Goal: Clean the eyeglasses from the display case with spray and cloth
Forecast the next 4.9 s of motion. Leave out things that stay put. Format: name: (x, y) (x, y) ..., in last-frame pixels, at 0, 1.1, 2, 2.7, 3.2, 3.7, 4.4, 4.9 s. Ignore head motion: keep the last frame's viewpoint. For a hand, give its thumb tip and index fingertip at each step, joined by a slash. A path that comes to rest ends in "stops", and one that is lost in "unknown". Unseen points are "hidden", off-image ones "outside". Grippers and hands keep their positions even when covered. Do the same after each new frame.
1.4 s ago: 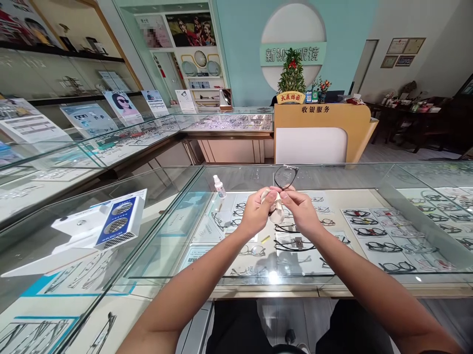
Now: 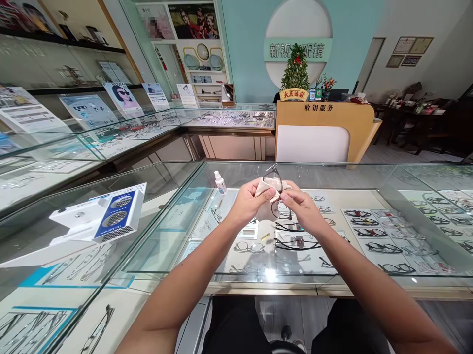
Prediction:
round dark-framed eyeglasses: (276, 193) (274, 197) (268, 198) (274, 194) (301, 179) stops
cream cleaning cloth: (267, 198) (263, 198) (259, 204) hidden (183, 201) (195, 198) (206, 196) (206, 204)
small white spray bottle: (220, 183) (220, 183) (220, 183) (220, 183) (220, 183) (220, 183) (238, 187) (230, 181)
left hand: (279, 191)/(275, 191) (279, 195)/(271, 187) (267, 179)/(267, 191) (253, 171)/(259, 185) (174, 169)/(183, 176) unknown
right hand: (281, 195)/(273, 206) (278, 198)/(271, 210) (272, 204)/(262, 215) (280, 196)/(270, 204) (308, 175)/(298, 183) (305, 177)/(295, 184) stops

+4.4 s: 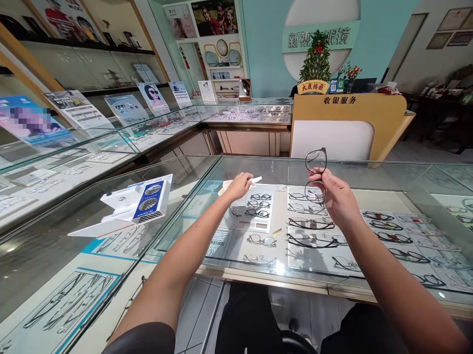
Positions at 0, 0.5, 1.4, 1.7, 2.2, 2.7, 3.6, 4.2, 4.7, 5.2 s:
round dark-framed eyeglasses: (316, 176) (315, 177) (316, 176) (315, 177) (314, 177) (317, 176) (316, 174) (325, 165) (352, 150) (307, 97)
cream cleaning cloth: (225, 188) (226, 195) (226, 195) (226, 195) (226, 195) (236, 194) (260, 190) hidden hidden hidden
small white spray bottle: (253, 181) (246, 175) (222, 196) (216, 198) (195, 199) stops
left hand: (251, 181)/(253, 179) (247, 176)/(249, 177) (226, 199)/(230, 195) (224, 202)/(226, 200) (198, 195)/(195, 193) (232, 196)/(231, 189) (255, 201)/(255, 203) (307, 182)/(315, 129) (328, 162)/(329, 117) (293, 119)/(272, 84)
right hand: (322, 174)/(309, 180) (320, 174)/(307, 181) (321, 174)/(310, 180) (321, 175)/(310, 180) (320, 176)/(309, 181) (323, 173)/(311, 179) (323, 171)/(310, 177) (325, 161)/(318, 183) (364, 119)/(342, 163) (330, 131)/(354, 82)

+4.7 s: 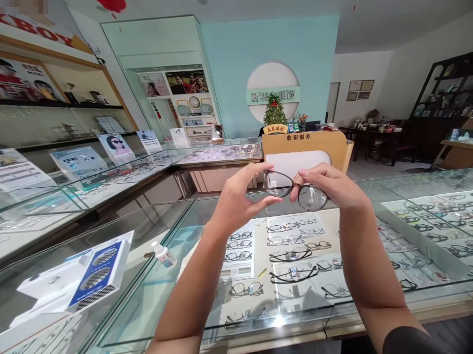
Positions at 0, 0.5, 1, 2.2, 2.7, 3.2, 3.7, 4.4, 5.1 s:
round dark-framed eyeglasses: (296, 190) (259, 157) (261, 158) (261, 157) (258, 157) (258, 156) (260, 158) (251, 158) (258, 161)
left hand: (283, 200)/(276, 169) (252, 171)/(232, 151) (257, 172)/(234, 151) (255, 170)/(234, 156) (248, 167)/(234, 155) (254, 173)/(230, 154) (260, 176)/(233, 154) (254, 173)/(223, 152) (260, 177)/(225, 161)
right hand: (295, 171)/(293, 199) (278, 179)/(286, 147) (277, 169)/(288, 148) (279, 169)/(285, 150) (279, 168)/(282, 148) (278, 170)/(281, 145) (279, 166)/(282, 146) (277, 170)/(276, 147) (289, 157)/(284, 149)

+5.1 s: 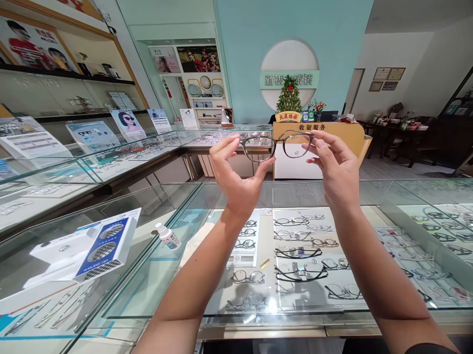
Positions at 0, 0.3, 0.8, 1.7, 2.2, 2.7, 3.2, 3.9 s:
round dark-framed eyeglasses: (278, 146) (278, 147) (282, 147) (277, 148) (280, 153) (290, 162) (290, 167) (286, 169)
left hand: (278, 165)/(239, 142) (278, 165)/(241, 142) (279, 165)/(243, 140) (271, 163)/(240, 137) (277, 168)/(247, 139) (287, 173)/(271, 141) (289, 177)/(269, 132) (284, 179)/(265, 129)
right hand: (316, 143)/(310, 133) (316, 141)/(312, 137) (319, 140)/(314, 142) (314, 143)/(309, 145) (321, 145)/(308, 145) (302, 158)/(301, 159) (294, 165)/(295, 173) (290, 168)/(291, 174)

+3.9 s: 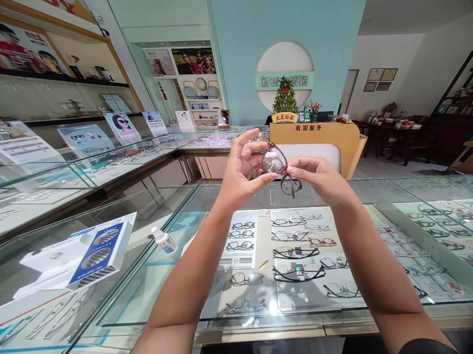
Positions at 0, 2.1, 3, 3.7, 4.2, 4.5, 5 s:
round dark-framed eyeglasses: (282, 170) hidden (288, 213) stops
white display case drawer flap: (262, 336) (262, 336) (245, 337) outside outside stops
two black-framed eyeglasses: (298, 265) (298, 265) (298, 265) (298, 265) (298, 265) (298, 265) (310, 271)
right hand: (285, 170)/(286, 175) (292, 158)/(299, 177) (349, 259)/(348, 252) (362, 269)/(359, 254) (364, 268)/(359, 256) stops

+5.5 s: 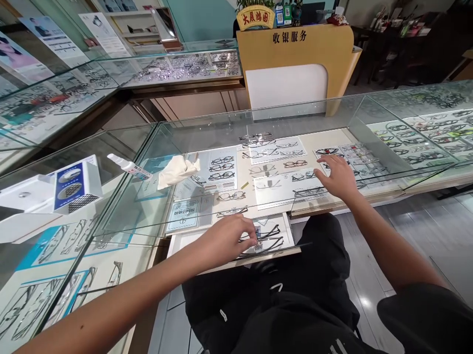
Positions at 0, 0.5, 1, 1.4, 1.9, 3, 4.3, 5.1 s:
two black-framed eyeglasses: (262, 240) (270, 203) (276, 194) (277, 192) (274, 188) stops
two thin-framed eyeglasses: (261, 149) (261, 149) (261, 149) (261, 149) (261, 149) (261, 149) (263, 146) (262, 236)
left hand: (258, 240)/(254, 247) (267, 204)/(265, 208) (272, 197)/(272, 202) (275, 196)/(273, 200) (275, 184)/(274, 187) (275, 186)/(273, 188) (259, 154)/(258, 156) (258, 237)/(256, 247)
right hand: (317, 169)/(316, 163) (326, 167)/(327, 155) stops

